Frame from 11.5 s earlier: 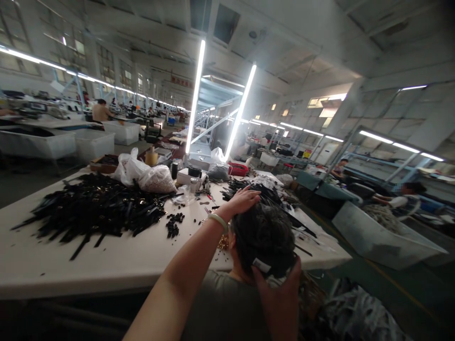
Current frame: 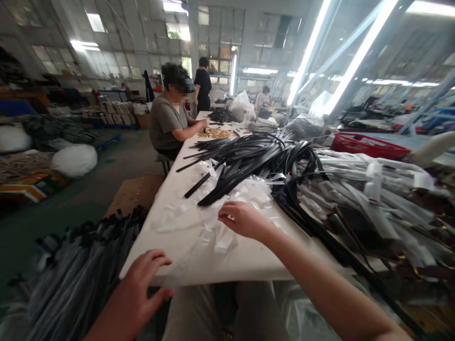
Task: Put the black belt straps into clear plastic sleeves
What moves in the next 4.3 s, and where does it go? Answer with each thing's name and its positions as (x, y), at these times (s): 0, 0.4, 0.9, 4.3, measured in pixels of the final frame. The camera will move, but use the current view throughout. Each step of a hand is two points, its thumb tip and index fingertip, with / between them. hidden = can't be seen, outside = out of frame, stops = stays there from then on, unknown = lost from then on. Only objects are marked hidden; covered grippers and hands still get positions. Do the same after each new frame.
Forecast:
clear plastic sleeve: (192, 256) (183, 259) (165, 253) (176, 237)
left hand: (170, 290)/(166, 266) (168, 265)/(169, 271) (128, 254)/(128, 261) (194, 187)/(187, 180)
right hand: (220, 221)/(219, 222) (197, 258)/(194, 255) (206, 239)/(207, 242) (242, 203)/(238, 198)

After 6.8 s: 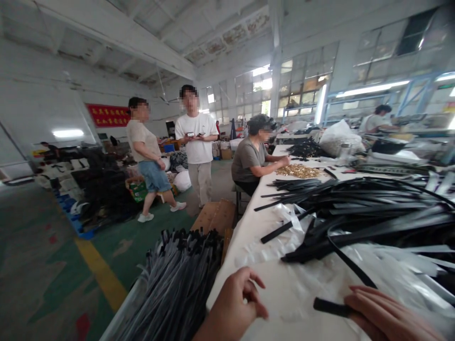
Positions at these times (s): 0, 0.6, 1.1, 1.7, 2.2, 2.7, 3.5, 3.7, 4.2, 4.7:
black belt strap: hidden hidden (352, 286) (361, 285) (368, 291) (391, 309) (397, 310) (387, 317) (330, 321) (308, 305)

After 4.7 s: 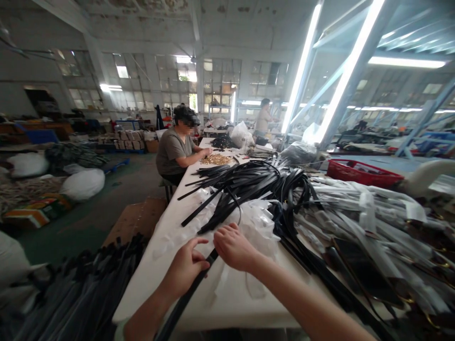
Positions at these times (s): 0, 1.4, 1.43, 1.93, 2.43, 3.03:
clear plastic sleeve: (171, 319) (182, 307) (181, 306) (179, 301) (167, 330) (179, 319)
left hand: (209, 265)/(208, 243) (214, 252)/(208, 233) (212, 251)/(206, 232) (207, 248)/(203, 231) (212, 253)/(213, 234) (215, 253)/(215, 233)
right hand: (216, 245)/(219, 248) (217, 246)/(225, 251) (218, 242)/(227, 248) (220, 232)/(229, 240) (225, 238)/(235, 247) (216, 250)/(220, 255)

